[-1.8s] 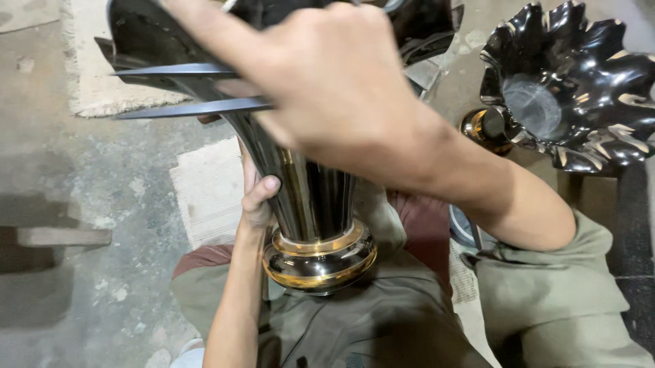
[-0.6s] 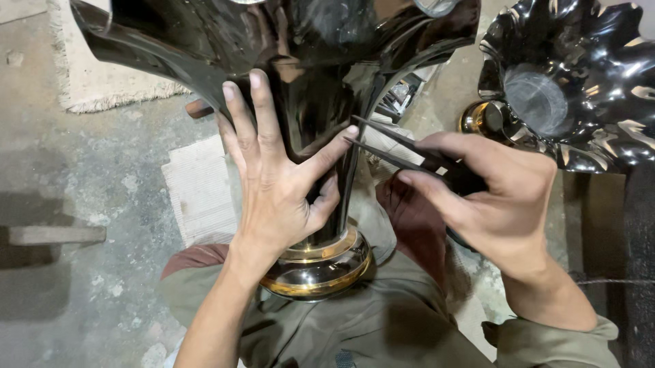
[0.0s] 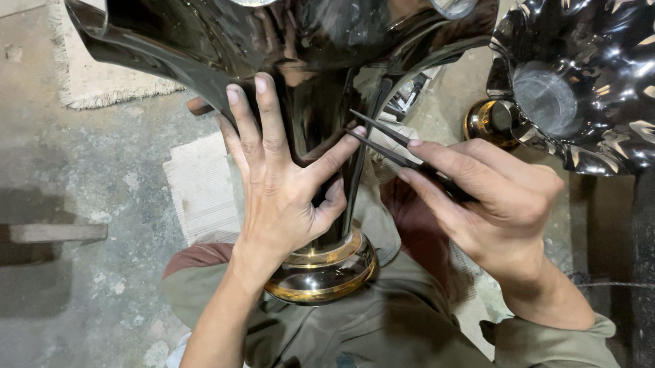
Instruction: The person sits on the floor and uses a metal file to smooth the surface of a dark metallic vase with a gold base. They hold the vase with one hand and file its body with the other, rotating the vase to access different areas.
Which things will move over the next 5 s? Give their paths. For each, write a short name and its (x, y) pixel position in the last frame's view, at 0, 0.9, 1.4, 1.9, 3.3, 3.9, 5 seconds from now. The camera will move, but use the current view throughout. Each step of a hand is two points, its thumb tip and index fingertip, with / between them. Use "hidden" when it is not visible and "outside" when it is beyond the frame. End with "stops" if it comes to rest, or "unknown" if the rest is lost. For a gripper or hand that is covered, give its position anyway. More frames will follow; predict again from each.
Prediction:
two-pronged dark metal tool (dividers): (414, 160) (374, 150) (360, 166) (357, 166) (374, 154) (364, 172) (351, 147)
left hand: (335, 181)/(357, 136) (336, 177)/(357, 134) (343, 170)/(368, 126) (348, 171)/(368, 127) (340, 182)/(362, 134) (353, 174)/(370, 122) (346, 176)/(366, 127)
right hand: (409, 169)/(416, 135) (408, 166)/(395, 151) (384, 200)/(359, 162) (372, 197)/(354, 164) (403, 175)/(391, 142) (376, 199)/(356, 160) (386, 197)/(366, 159)

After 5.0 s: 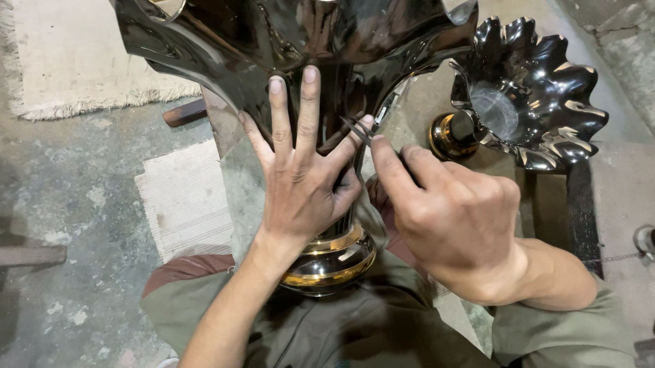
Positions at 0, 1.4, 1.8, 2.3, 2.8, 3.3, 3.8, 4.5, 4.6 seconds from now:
large black fluted vase with gold base: (330, 107) (318, 105) (318, 105) (319, 107) (316, 110) (309, 115) (296, 174) (286, 120) (291, 118)
two-pronged dark metal tool (dividers): (366, 135) (370, 124) (374, 122) (368, 125) (369, 125) (434, 65) (194, 71) (394, 117) (413, 120)
left hand: (347, 170)/(369, 123) (340, 171)/(349, 125) (340, 173)/(347, 128) (340, 172)/(348, 124) (338, 173)/(344, 125) (318, 194)/(241, 118) (266, 185)/(288, 148) (306, 192)/(204, 129) (327, 187)/(198, 126)
right hand: (398, 177)/(380, 145) (419, 140)/(399, 115) (423, 136)/(405, 117) (414, 136)/(423, 129) (416, 139)/(418, 125) (428, 62)/(446, 7) (258, 19)/outside (386, 128)/(389, 107) (399, 135)/(405, 112)

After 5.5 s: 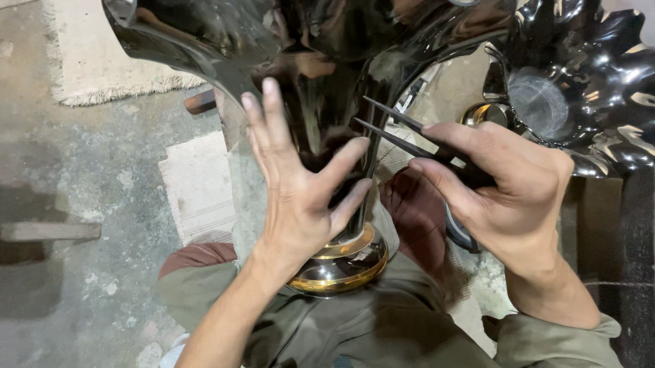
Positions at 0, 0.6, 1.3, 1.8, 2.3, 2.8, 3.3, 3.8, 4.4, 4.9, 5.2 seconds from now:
two-pronged dark metal tool (dividers): (435, 148) (435, 151) (424, 149) (423, 148) (422, 148) (395, 162) (388, 165) (382, 167) (366, 126) (390, 136) (390, 136)
left hand: (365, 185)/(363, 142) (365, 184)/(372, 129) (364, 186)/(373, 129) (365, 185)/(373, 130) (365, 185)/(373, 128) (365, 186)/(376, 126) (370, 183)/(377, 121) (373, 173)/(377, 119) (366, 186)/(376, 127) stops
right hand: (417, 158)/(434, 129) (421, 161)/(435, 125) (423, 160)/(433, 129) (424, 160)/(432, 131) (424, 159)/(430, 136) (407, 186)/(392, 154) (395, 185)/(380, 152) (380, 189)/(373, 151) (404, 165)/(389, 137) (409, 165)/(402, 133) (410, 168)/(402, 136)

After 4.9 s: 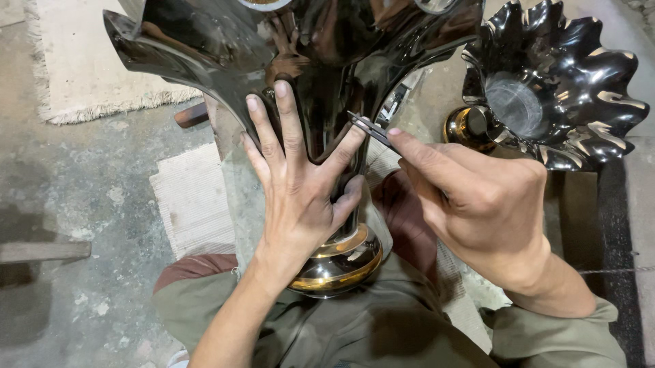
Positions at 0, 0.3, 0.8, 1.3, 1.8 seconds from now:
two-pronged dark metal tool (dividers): (379, 135) (379, 135) (372, 132) (378, 155) (371, 156)
left hand: (359, 184)/(364, 128) (360, 183)/(364, 127) (360, 182)/(365, 124) (359, 184)/(366, 128) (359, 190)/(363, 150)
right hand: (398, 161)/(389, 132) (399, 164)/(390, 134) (402, 163)/(390, 135) (393, 184)/(370, 143) (381, 184)/(364, 143)

